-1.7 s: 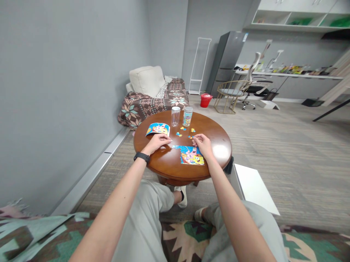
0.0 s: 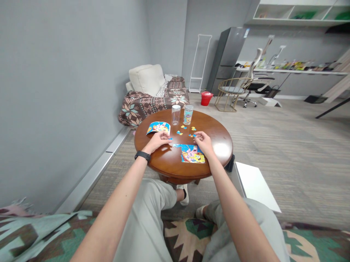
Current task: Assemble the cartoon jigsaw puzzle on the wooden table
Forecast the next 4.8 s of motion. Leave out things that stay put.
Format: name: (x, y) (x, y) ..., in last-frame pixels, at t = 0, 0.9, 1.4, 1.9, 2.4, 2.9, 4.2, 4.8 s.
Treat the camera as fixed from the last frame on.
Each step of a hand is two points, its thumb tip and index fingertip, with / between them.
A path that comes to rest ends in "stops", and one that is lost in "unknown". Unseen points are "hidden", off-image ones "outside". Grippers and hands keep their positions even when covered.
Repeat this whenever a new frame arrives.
plain blue puzzle piece: (171, 138) (170, 137) (169, 135) (170, 135) (171, 137) (169, 137) (176, 145) (177, 148)
left hand: (172, 142)/(168, 138) (172, 141)/(167, 136) (172, 137)/(170, 137) (172, 135)/(170, 135) (173, 139)/(171, 138) (172, 138)/(169, 136) (173, 146)/(175, 148) (176, 150)/(177, 150)
right hand: (195, 138)/(194, 135) (194, 135)/(194, 136) (194, 134)/(193, 135) (195, 136)/(193, 134) (193, 136)/(191, 136) (194, 136)/(192, 136) (190, 128)/(188, 127) (190, 132)/(188, 130)

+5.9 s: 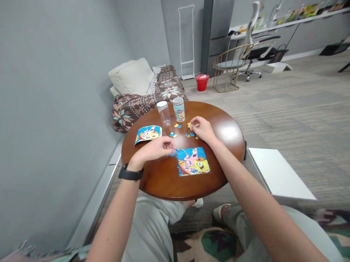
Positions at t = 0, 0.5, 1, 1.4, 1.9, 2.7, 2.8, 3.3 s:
plain blue puzzle piece: (175, 151) (178, 137) (175, 139) stops
green and yellow puzzle piece: (191, 127) (185, 135) (186, 134) (186, 139) stops
left hand: (176, 151)/(174, 151) (180, 135)/(180, 136) (174, 137)/(176, 138) (176, 136)/(177, 137) (177, 140)/(175, 139) (167, 132)/(168, 132) (170, 134)/(170, 134) (171, 136)/(170, 137)
right hand: (193, 128)/(190, 124) (187, 135)/(183, 136) (188, 134)/(184, 134) (189, 134)/(183, 138) (206, 126)/(200, 123) (203, 129)/(196, 126) stops

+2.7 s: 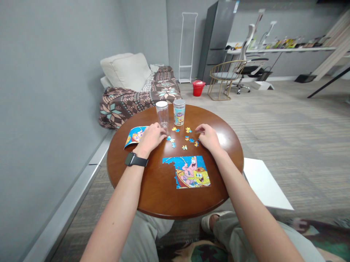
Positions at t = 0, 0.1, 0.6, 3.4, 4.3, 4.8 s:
blue puzzle piece with pale green tip: hidden hidden hidden hidden (208, 245) (161, 169)
right hand: (202, 136)/(196, 132) (202, 136)/(196, 132) (201, 134)/(195, 132) (196, 132)/(193, 132) (195, 131)/(193, 131) (197, 135)/(194, 133)

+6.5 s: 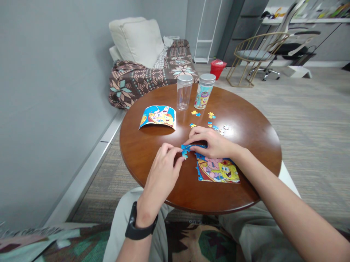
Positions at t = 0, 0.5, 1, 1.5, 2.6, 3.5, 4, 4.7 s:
green and yellow puzzle piece: (206, 134) (206, 134) (206, 134) (206, 134) (206, 134) (206, 134) (205, 133) (205, 123)
left hand: (181, 157)/(183, 154) (182, 157)/(184, 156) (179, 156)/(182, 154) (180, 158)/(187, 157) (175, 153)/(178, 151) (192, 126)/(193, 127) (193, 127)/(191, 128) (203, 125)/(202, 125)
right hand: (190, 149)/(184, 148) (189, 149)/(184, 149) (190, 150)/(184, 148) (190, 149)/(183, 148) (225, 113)/(221, 109) (231, 125)/(219, 120) (204, 135)/(203, 132) (204, 126)/(205, 123)

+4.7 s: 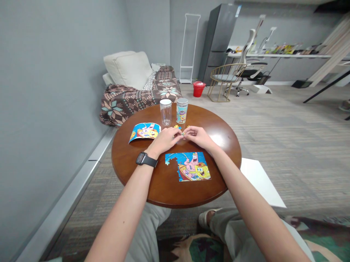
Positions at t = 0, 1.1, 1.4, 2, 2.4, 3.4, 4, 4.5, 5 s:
green and yellow puzzle piece: (183, 135) (182, 134) (182, 135) (181, 137) (167, 166) (166, 169) (168, 169) stops
left hand: (182, 137)/(182, 137) (179, 132)/(182, 133) (179, 132)/(182, 134) (179, 136)/(180, 138) (167, 166)/(167, 169) (166, 174)/(170, 170) (167, 175)/(170, 170) (167, 176)/(170, 170) (172, 126)/(174, 131)
right hand: (182, 137)/(183, 135) (182, 137)/(181, 140) (183, 137)/(181, 141) (184, 136)/(181, 140) (184, 138)/(181, 141) (185, 138)/(181, 142) (184, 138)/(181, 142) (186, 135)/(183, 138) unknown

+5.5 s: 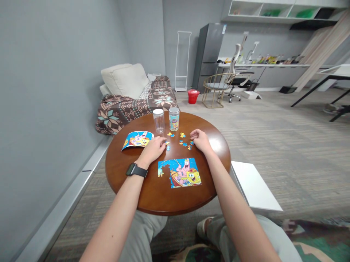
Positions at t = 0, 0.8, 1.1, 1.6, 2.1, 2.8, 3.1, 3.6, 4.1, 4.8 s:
plain blue puzzle piece: (168, 148) (168, 148) (169, 148) (170, 145) (173, 151) (175, 150) (175, 150) (175, 150) hidden hidden
blue puzzle piece with small markings: (185, 145) (185, 145) (185, 145) (185, 145) (185, 145) (185, 145) (185, 145) (185, 146) (168, 155) (165, 167)
left hand: (165, 143)/(168, 141) (168, 146)/(168, 146) (170, 150)/(169, 148) (170, 146)/(171, 144) (164, 141)/(167, 139) (165, 146)/(168, 143) (165, 146)/(167, 144) (164, 145)/(166, 144) stops
right hand: (194, 140)/(191, 135) (181, 144)/(177, 142) (181, 144)/(178, 142) (171, 146)/(172, 147) (173, 149)/(173, 148) (198, 139)/(193, 136) (183, 143)/(185, 142) (183, 146)/(185, 145) (169, 154)/(169, 153) (165, 165)/(164, 167)

